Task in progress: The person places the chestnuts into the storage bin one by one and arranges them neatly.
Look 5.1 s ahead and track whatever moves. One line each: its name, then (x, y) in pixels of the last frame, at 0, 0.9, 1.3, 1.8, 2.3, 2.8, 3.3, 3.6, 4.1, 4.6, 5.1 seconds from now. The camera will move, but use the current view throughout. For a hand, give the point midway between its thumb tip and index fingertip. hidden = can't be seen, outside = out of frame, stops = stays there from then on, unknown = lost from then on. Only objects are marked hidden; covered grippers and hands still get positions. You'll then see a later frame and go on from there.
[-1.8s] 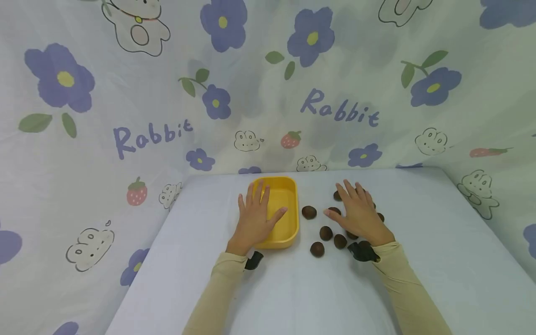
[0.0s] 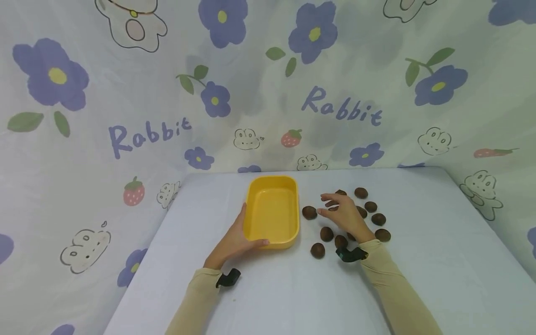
brown chestnut: (309, 212) (309, 212) (308, 212) (308, 213) (310, 210) (311, 204) (303, 200) (297, 198) (283, 199) (269, 206) (260, 218)
right hand: (311, 204) (302, 212) (302, 213) (302, 215) (304, 212) (305, 206) (298, 201) (292, 200) (277, 201) (263, 208) (252, 221)

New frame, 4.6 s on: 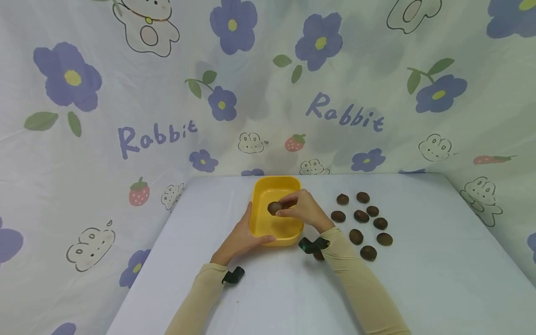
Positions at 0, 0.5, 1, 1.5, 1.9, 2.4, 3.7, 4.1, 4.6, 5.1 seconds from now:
brown chestnut: (274, 208) (264, 220) (262, 228) stops
right hand: (267, 210) (256, 223) (254, 231) (253, 233) (255, 229) (284, 200) (332, 205) (333, 211) (331, 215) (330, 217)

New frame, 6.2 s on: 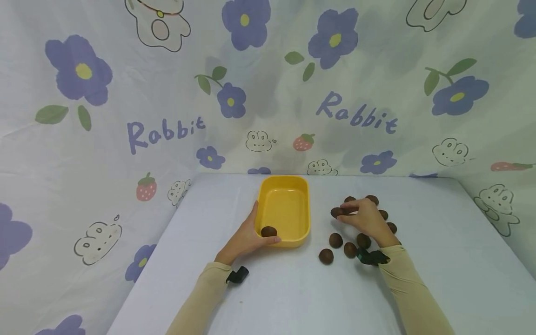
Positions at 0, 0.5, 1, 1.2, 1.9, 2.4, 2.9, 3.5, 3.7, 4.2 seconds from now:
brown chestnut: (337, 213) (323, 207) (306, 204) (299, 205) (279, 210) (272, 216) (271, 219) stops
right hand: (332, 213) (317, 209) (301, 206) (294, 206) (271, 212) (263, 217) (262, 221) (262, 223) (262, 223) (269, 210)

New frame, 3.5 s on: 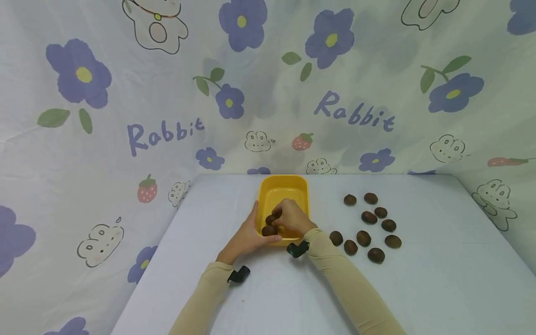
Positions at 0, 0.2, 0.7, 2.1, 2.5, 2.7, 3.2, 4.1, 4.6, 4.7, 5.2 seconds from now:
brown chestnut: (381, 212) (381, 212) (381, 212) (381, 212) (381, 212) (381, 212) (381, 212) (381, 213) (380, 211) (380, 210) (372, 204)
right hand: (262, 223) (262, 222) (268, 209) (370, 193) (378, 201) (379, 204) (376, 210) (374, 213) (374, 211) (374, 210) (366, 204)

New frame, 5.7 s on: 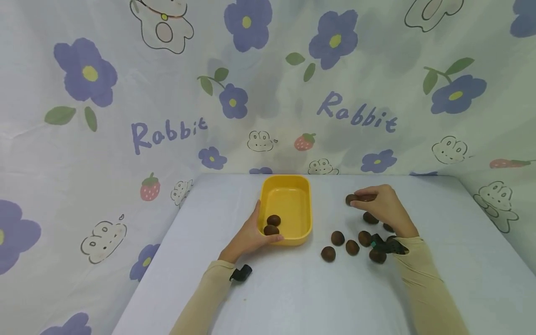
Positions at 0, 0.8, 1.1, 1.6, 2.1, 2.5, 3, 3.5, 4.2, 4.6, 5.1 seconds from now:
brown chestnut: (352, 199) (306, 204) (297, 210) (289, 219) (287, 225) (287, 231) stops
right hand: (345, 200) (298, 204) (289, 211) (279, 221) (276, 229) (277, 234) (277, 237) (275, 235) (310, 203) (346, 197) (368, 205)

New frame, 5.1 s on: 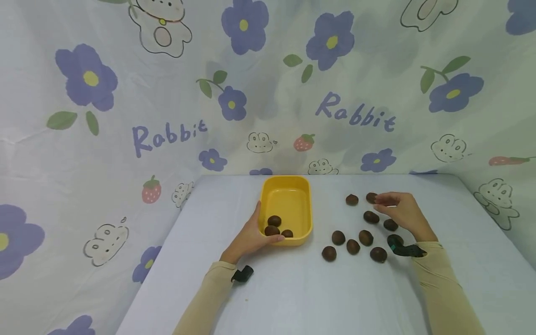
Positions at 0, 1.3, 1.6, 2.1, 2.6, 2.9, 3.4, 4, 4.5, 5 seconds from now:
brown chestnut: (371, 217) (370, 216) (369, 216) (367, 212) (355, 208) (346, 206) (322, 200) (297, 207) (288, 215) (285, 223)
right hand: (368, 204) (364, 219) (362, 220) (360, 215) (350, 210) (340, 208) (316, 203) (290, 211) (280, 219) (280, 223)

